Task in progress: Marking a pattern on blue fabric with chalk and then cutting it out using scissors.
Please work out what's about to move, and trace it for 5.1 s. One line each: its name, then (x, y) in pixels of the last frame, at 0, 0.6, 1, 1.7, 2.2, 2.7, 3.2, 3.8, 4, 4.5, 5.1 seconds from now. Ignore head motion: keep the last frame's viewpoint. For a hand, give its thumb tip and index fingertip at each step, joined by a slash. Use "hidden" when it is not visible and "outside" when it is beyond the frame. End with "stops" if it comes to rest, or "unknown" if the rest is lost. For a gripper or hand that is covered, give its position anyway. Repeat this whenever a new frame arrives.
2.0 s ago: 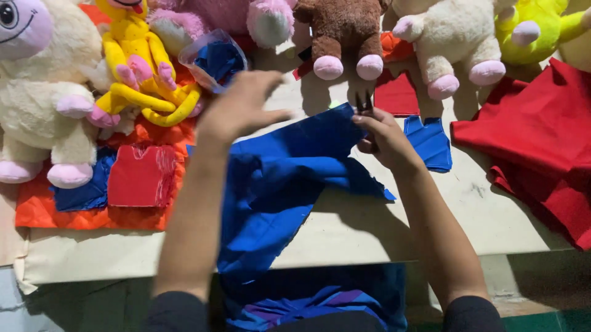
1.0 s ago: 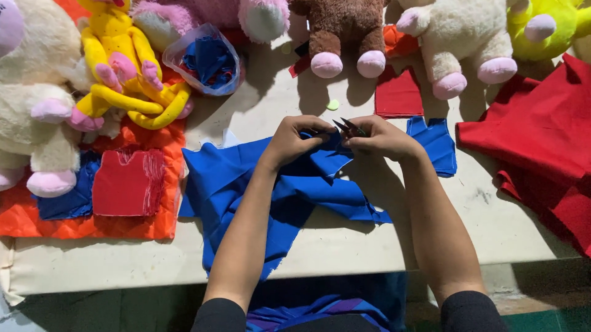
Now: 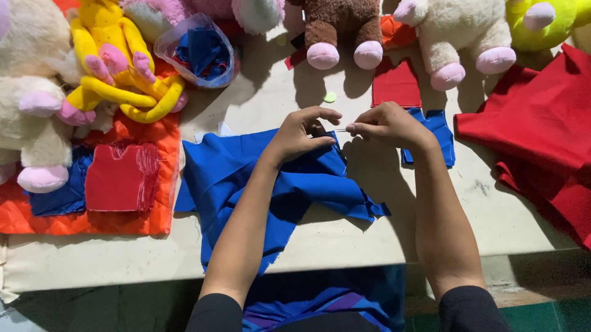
large blue fabric: (279, 183) (280, 181) (281, 135) (225, 117) stops
small black scissors: hidden (353, 103) (421, 68) (355, 103) (359, 120) (349, 124) (331, 131) (330, 127) (329, 126) (329, 121) (329, 118)
left hand: (337, 141)/(342, 111) (336, 120)/(325, 80) (309, 186)/(333, 156) (317, 143)/(328, 148) (303, 109)/(273, 102) (313, 110)/(318, 90) (322, 107)/(304, 78) (325, 108)/(288, 71) (326, 106)/(287, 70) (323, 108)/(281, 71) (322, 106)/(282, 69)
right hand: (351, 126)/(351, 135) (333, 114)/(343, 116) (411, 59)/(417, 84) (347, 95)/(350, 110) (339, 112)/(341, 113) (338, 115)/(333, 120) (335, 120)/(320, 130) stops

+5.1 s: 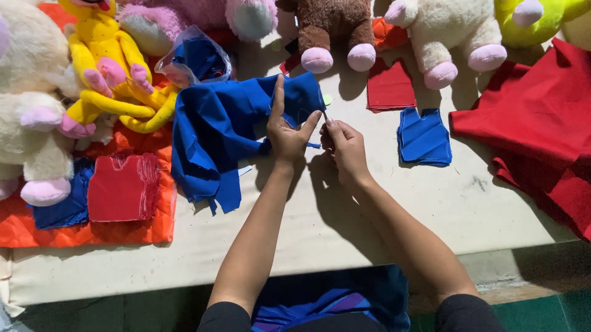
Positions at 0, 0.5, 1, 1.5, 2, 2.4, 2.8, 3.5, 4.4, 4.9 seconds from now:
small black scissors: (326, 121) (327, 120) (328, 118) (329, 117) (333, 116) (334, 115) (335, 115) (340, 111) (337, 112) (342, 110)
left hand: (319, 109)/(278, 75) (320, 111)/(277, 74) (321, 113)/(276, 73) (323, 116)/(278, 73) (327, 121)/(284, 76) (330, 119)/(285, 77) (331, 120)/(287, 78) (336, 124)/(292, 82) stops
right hand: (330, 119)/(321, 133) (329, 118)/(321, 132) (331, 118)/(323, 123) (332, 116)/(323, 122) (336, 114)/(328, 119) (338, 115)/(329, 119) (339, 114)/(330, 120) (346, 111)/(337, 117) (340, 112)/(332, 116) (348, 111)/(338, 117)

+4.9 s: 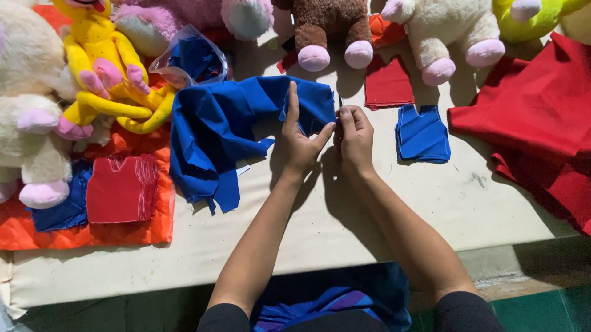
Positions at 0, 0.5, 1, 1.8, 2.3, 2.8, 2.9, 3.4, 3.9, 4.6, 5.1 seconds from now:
large blue fabric: (229, 125) (228, 126) (228, 125) (209, 131) (213, 131) (214, 130) (216, 133) (232, 142) (226, 132) (242, 125) (238, 127)
small black scissors: (340, 108) (336, 110) (337, 108) (331, 106) (319, 143) (277, 74) (235, 61) (275, 60) (313, 59) (358, 100) (336, 113)
small blue fabric scrap: (311, 144) (311, 144) (311, 144) (311, 144) (303, 142) (259, 70) hidden hidden hidden hidden hidden
left hand: (335, 122)/(289, 80) (332, 123)/(289, 81) (331, 123)/(287, 81) (253, 101)/(202, 89) (276, 105)/(229, 82) (298, 116)/(292, 96) (298, 117)/(294, 120) (319, 125)/(316, 117) (287, 107)/(284, 89) (281, 108)/(303, 131) (299, 103)/(293, 104)
right hand: (346, 109)/(335, 115) (339, 109)/(331, 114) (343, 109)/(334, 116) (334, 115)/(332, 108) (325, 147)/(313, 139) (267, 73)/(265, 67) (229, 66)/(224, 58) (191, 92)/(193, 76) (311, 62)/(300, 51) (337, 106)/(334, 92) (315, 125)/(313, 106)

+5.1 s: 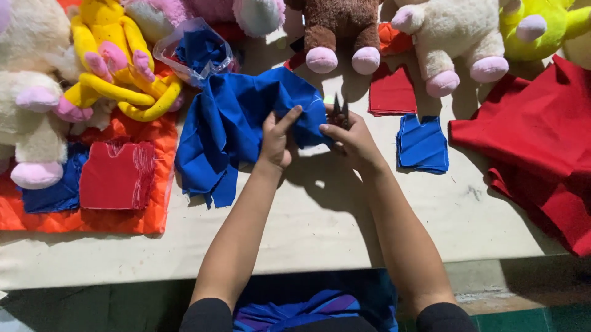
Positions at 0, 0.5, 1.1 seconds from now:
small black scissors: (341, 115) (347, 112) (358, 107)
left hand: (305, 102)/(298, 103) (304, 108)/(288, 101) (301, 113)/(273, 129)
right hand: (319, 126)/(319, 107) (324, 107)/(322, 105) (334, 100)/(335, 103)

